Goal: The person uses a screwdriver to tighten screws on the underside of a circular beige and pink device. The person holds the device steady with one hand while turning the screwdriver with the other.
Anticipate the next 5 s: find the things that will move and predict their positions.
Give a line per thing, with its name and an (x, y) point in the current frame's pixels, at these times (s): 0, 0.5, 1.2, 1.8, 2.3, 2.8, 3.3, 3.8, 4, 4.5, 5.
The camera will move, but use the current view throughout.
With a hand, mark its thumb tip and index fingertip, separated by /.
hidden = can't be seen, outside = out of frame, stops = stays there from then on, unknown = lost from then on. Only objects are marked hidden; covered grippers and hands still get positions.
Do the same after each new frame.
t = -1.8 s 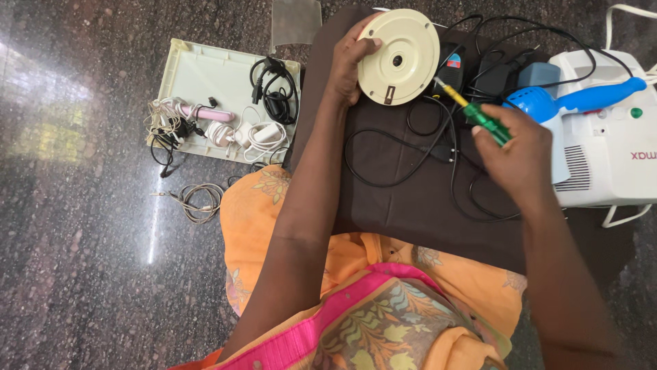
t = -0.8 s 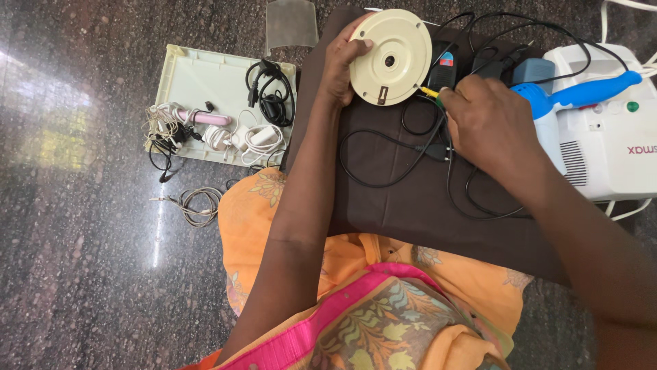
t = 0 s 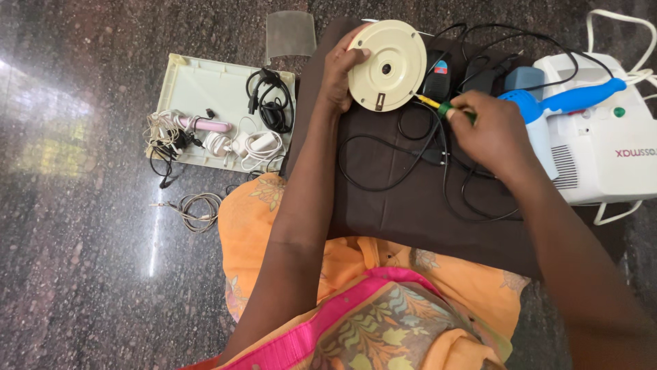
green and yellow screwdriver: (447, 109) (440, 99) (445, 106) (446, 98) (443, 108) (441, 95) (443, 100) (427, 95) (432, 98) (445, 103) (443, 116)
right hand: (450, 113)/(452, 102) (463, 119)/(443, 105) (447, 121)/(453, 99) (459, 109)/(461, 102) (441, 118)/(456, 97) (468, 103)/(455, 90) (463, 98)/(473, 95) (450, 109)/(433, 93) (453, 114)/(439, 99) (459, 115)/(462, 98) (451, 132)/(458, 115)

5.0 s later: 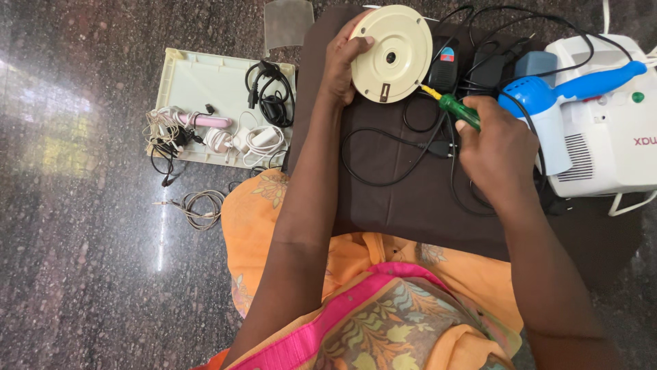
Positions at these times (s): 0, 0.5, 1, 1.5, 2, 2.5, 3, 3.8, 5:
green and yellow screwdriver: (451, 104) (454, 95) (442, 84) (450, 87) (439, 87) (455, 75) (452, 86) (448, 96) (449, 89)
right hand: (459, 120)/(467, 102) (471, 111)/(474, 92) (465, 99)/(454, 83) (465, 78)/(476, 77) (456, 97)/(448, 89) (479, 76)/(483, 64) (469, 93)/(470, 82) (450, 110)/(460, 88) (470, 98)/(466, 94)

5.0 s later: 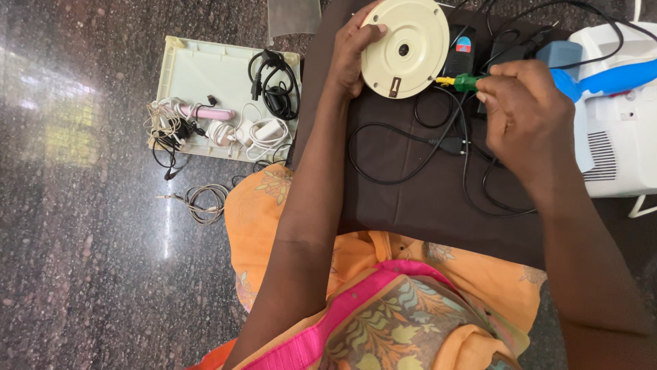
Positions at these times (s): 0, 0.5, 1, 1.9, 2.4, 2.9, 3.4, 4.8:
green and yellow screwdriver: (465, 82) (457, 86) (460, 77) (471, 81) (465, 82) (463, 80) (469, 81) (452, 96)
right hand: (487, 92)/(483, 88) (461, 83)/(479, 84) (467, 80)/(483, 71) (486, 86)/(495, 77) (471, 79)/(492, 75) (476, 86)/(479, 68) (471, 82)/(490, 81) (478, 106)/(485, 93)

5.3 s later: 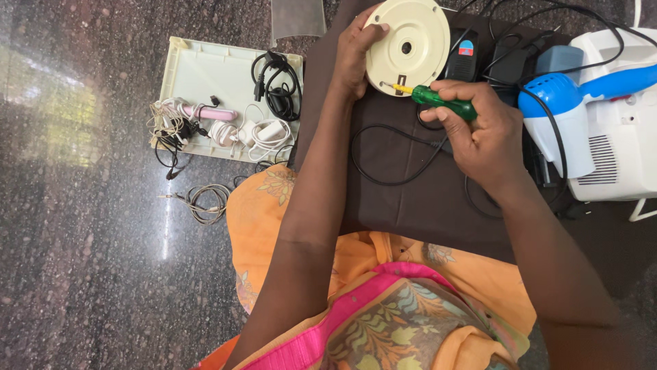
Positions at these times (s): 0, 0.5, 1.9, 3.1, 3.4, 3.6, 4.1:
green and yellow screwdriver: (426, 97) (402, 106) (403, 98) (492, 42) (487, 35) (470, 27) (478, 38)
left hand: (382, 29)/(389, 6) (383, 29)/(388, 5) (382, 28)/(388, 4) (393, 47)/(393, 3) stops
right hand: (439, 106)/(446, 97) (407, 138)/(419, 113) (426, 124)/(420, 113) (500, 59)/(509, 30) (496, 48)/(499, 27) (492, 42)/(497, 29) (486, 55)/(491, 32)

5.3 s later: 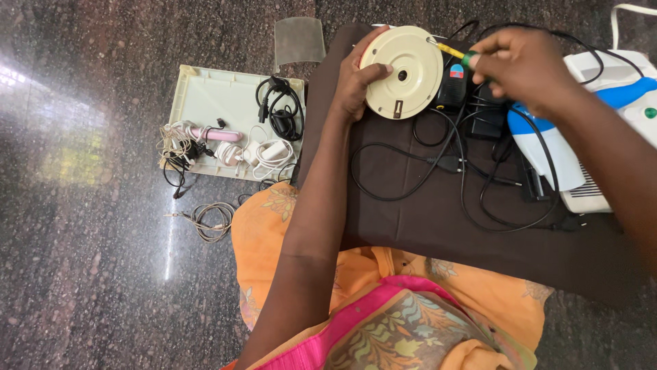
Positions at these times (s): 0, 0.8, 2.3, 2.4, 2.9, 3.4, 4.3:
green and yellow screwdriver: (469, 60) (456, 46) (407, 59) (409, 59) (397, 53) (408, 64) (405, 49)
right hand: (468, 67)/(469, 46) (477, 58)/(474, 43) (422, 70)/(428, 67) (423, 71)/(431, 66) (422, 61)/(421, 51) (423, 75)/(425, 63) (417, 61)/(421, 46)

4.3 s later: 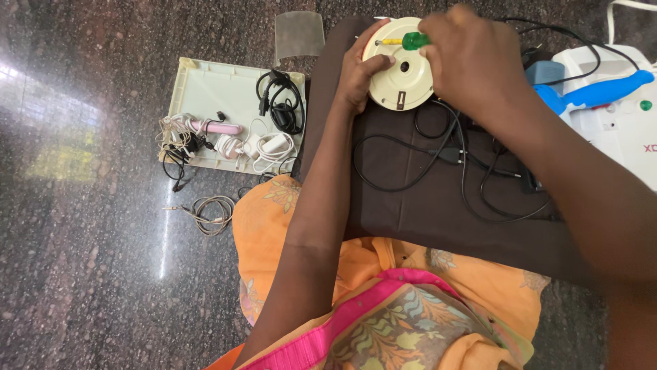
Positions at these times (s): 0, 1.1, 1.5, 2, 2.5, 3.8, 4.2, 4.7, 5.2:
round beige and pink device: (403, 64) (399, 65) (398, 65) (398, 65) (396, 65) (377, 79) (373, 68) (389, 88) (388, 90)
green and yellow screwdriver: (413, 41) (472, 111) (466, 112) (468, 94) (464, 100) (441, 136) (438, 154) (460, 138) (467, 134)
left hand: (390, 64)/(387, 22) (384, 66)/(385, 23) (383, 66)/(383, 23) (382, 66)/(382, 21) (382, 64)/(381, 21) (379, 92)/(351, 57) (355, 64)/(347, 45) (377, 91)/(363, 49) (378, 102)/(369, 51)
right hand: (424, 53)/(429, 38) (481, 127)/(486, 109) (480, 103)/(483, 101) (493, 103)/(502, 87) (468, 99)/(500, 106) (450, 153)/(450, 138) (461, 167)/(457, 153) (481, 162)/(477, 146) (477, 156)/(487, 138)

